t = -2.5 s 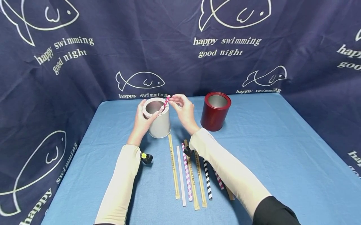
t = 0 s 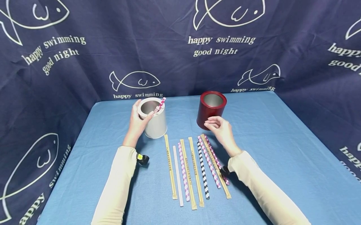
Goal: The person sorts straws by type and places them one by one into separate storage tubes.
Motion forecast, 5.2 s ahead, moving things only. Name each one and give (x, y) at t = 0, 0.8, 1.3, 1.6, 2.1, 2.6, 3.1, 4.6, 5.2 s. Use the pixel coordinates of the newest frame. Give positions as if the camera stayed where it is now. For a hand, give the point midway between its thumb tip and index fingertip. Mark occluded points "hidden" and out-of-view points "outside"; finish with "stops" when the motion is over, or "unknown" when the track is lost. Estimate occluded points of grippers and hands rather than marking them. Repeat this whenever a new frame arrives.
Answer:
magenta polka-dot straw: (217, 161) (217, 161) (217, 161) (217, 161) (216, 162) (216, 161) (215, 160) (216, 151) (217, 141)
right hand: (209, 122) (213, 129) (212, 134) (213, 139) (212, 144) (213, 146) (213, 144) (215, 136) (218, 125)

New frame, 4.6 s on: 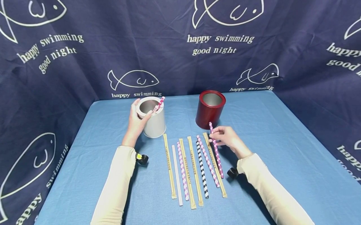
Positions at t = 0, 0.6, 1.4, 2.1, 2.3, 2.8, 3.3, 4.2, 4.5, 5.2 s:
magenta polka-dot straw: (216, 150) (216, 139) (216, 126) (204, 103) (198, 101) (184, 97) (174, 97) (163, 101) (161, 102) (160, 104)
right hand: (214, 135) (217, 124) (218, 115) (210, 96) (205, 94) (191, 90) (181, 91) (167, 94) (164, 96) (162, 100)

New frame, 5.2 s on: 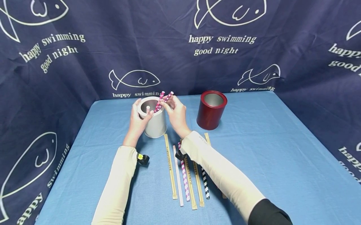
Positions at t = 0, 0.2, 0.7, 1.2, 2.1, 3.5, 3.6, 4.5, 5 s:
right hand: (164, 100) (164, 100) (164, 100) (163, 101) (172, 102) (204, 117) (205, 118) (207, 133) (207, 141)

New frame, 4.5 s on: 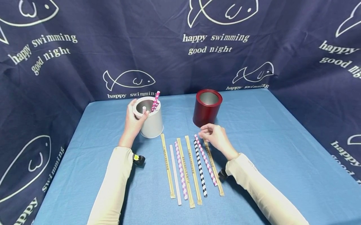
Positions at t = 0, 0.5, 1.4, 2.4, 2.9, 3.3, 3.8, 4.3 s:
dark pink and white striped straw: (205, 159) (205, 159) (205, 159) (204, 155) (204, 148) (204, 142) (202, 131) (200, 124)
right hand: (203, 132) (204, 140) (203, 148) (203, 143) (204, 135) (205, 129) (204, 121) (204, 116)

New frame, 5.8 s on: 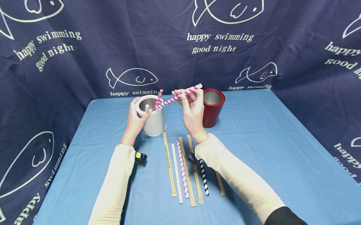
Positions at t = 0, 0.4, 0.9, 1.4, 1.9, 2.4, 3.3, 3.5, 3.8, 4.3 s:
dark pink and white striped straw: (177, 97) (174, 98) (169, 97) (162, 100) (161, 102) stops
right hand: (186, 93) (182, 93) (174, 92) (166, 95) (163, 98) (163, 98) (177, 101) (180, 102) (184, 104) (194, 107)

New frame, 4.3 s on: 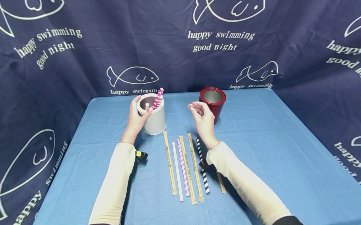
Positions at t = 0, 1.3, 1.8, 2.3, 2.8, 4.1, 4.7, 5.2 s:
black and white striped straw: (202, 166) (202, 166) (202, 166) (202, 166) (203, 165) (202, 143) (199, 132) (200, 123)
right hand: (195, 106) (198, 128) (200, 132) (202, 144) (203, 153) (202, 130) (202, 120) (202, 116)

